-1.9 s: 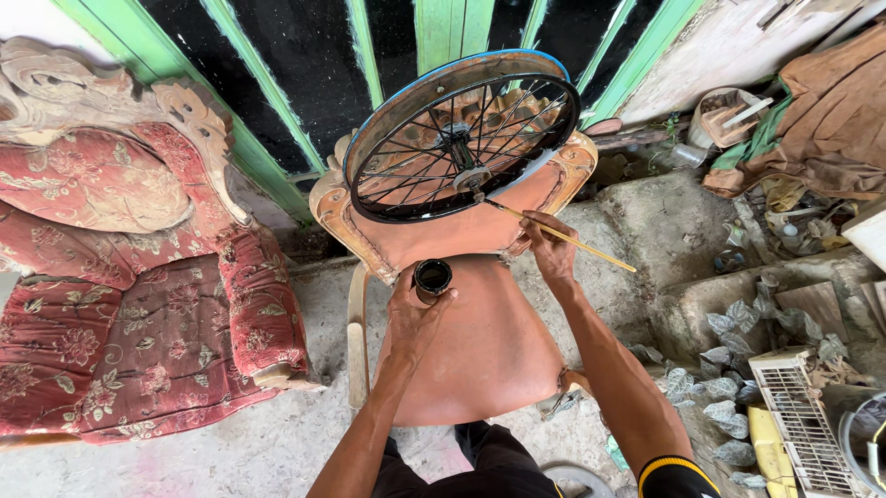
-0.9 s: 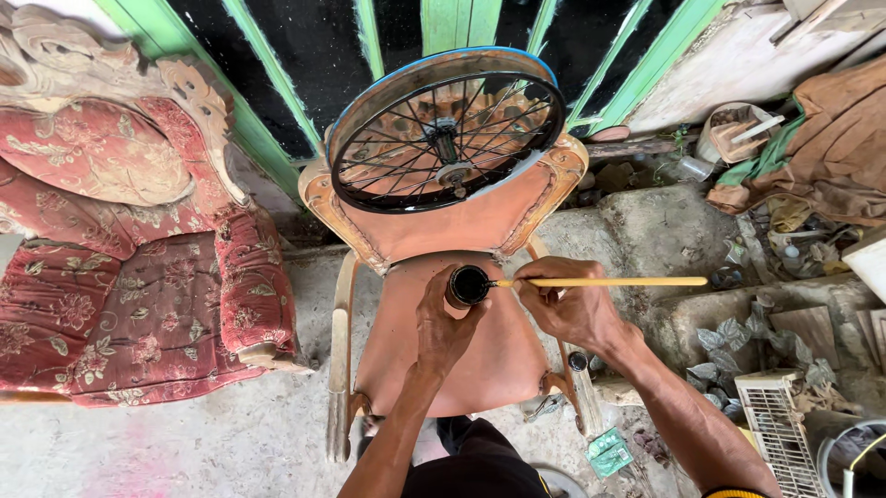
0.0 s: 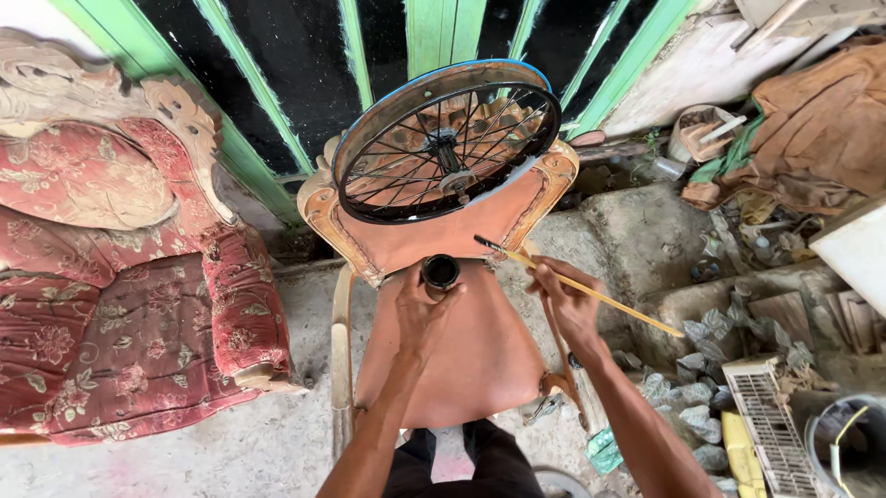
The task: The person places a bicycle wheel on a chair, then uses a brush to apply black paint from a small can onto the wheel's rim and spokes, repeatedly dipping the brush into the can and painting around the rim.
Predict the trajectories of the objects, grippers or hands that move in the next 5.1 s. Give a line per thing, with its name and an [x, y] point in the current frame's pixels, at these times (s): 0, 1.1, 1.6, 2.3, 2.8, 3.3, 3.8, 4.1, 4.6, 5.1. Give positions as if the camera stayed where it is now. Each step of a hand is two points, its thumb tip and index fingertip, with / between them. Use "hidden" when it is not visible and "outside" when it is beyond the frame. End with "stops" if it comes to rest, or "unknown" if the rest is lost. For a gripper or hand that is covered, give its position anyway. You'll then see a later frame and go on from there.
long yellow-handled paintbrush: [579, 286] [558, 236] [555, 230] [552, 217] [544, 227] [549, 236] [526, 246] [531, 243] stops
right hand: [541, 266]/[537, 259] [527, 219]/[527, 214] [526, 212]/[523, 209] [522, 206]/[517, 204] [517, 212]/[509, 212] [516, 217]/[513, 214] [495, 234]/[494, 227] [499, 232]/[500, 225] [516, 228]/[510, 223] [508, 228]/[508, 224]

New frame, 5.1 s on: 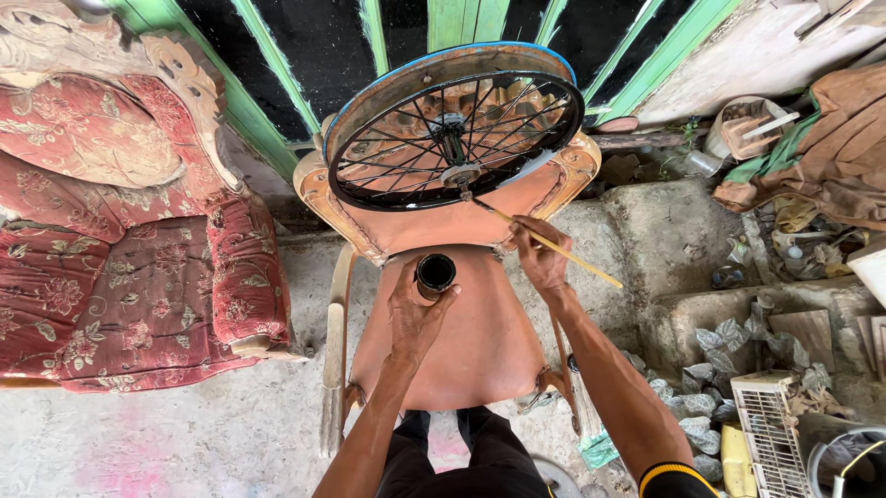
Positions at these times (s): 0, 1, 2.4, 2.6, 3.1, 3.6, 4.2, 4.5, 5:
small can of black paint: [433, 275] [436, 274] [449, 270] [448, 269] [476, 265] [497, 270] [466, 256] [457, 260] [452, 259]
long yellow-handled paintbrush: [545, 242] [563, 237] [538, 235] [565, 226] [640, 250] [623, 267] [615, 245] [579, 230] [572, 229]
left hand: [458, 291]/[429, 260] [460, 288]/[433, 259] [471, 285]/[443, 254] [471, 284]/[443, 253] [499, 279]/[476, 249] [516, 286]/[495, 249] [489, 272]/[463, 241] [479, 272]/[454, 244] [474, 272]/[448, 244]
right hand: [516, 224]/[517, 218] [535, 215]/[536, 207] [514, 218]/[510, 214] [539, 206]/[533, 202] [563, 251]/[553, 250] [553, 264]/[548, 260] [581, 221]/[580, 210] [549, 214]/[547, 203] [544, 210]/[541, 203]

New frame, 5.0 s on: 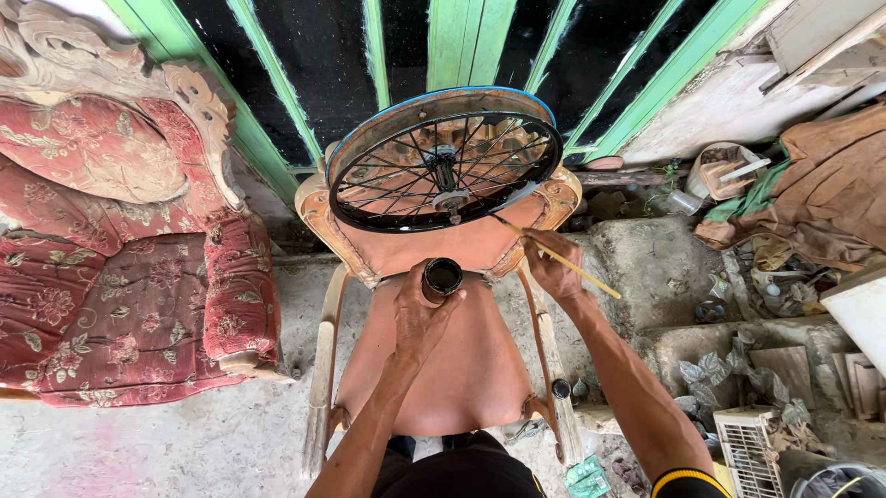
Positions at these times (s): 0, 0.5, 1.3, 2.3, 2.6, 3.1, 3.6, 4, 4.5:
long yellow-handled paintbrush: [555, 256] [564, 247] [562, 243] [573, 229] [565, 227] [556, 230] [565, 235] [573, 239] [596, 245]
right hand: [530, 237]/[527, 230] [535, 224]/[531, 223] [534, 223]/[529, 220] [550, 211]/[545, 206] [540, 209]/[538, 203] [530, 211]/[529, 210] [542, 207]/[543, 207] [553, 208]/[549, 209] [570, 210]/[567, 207]

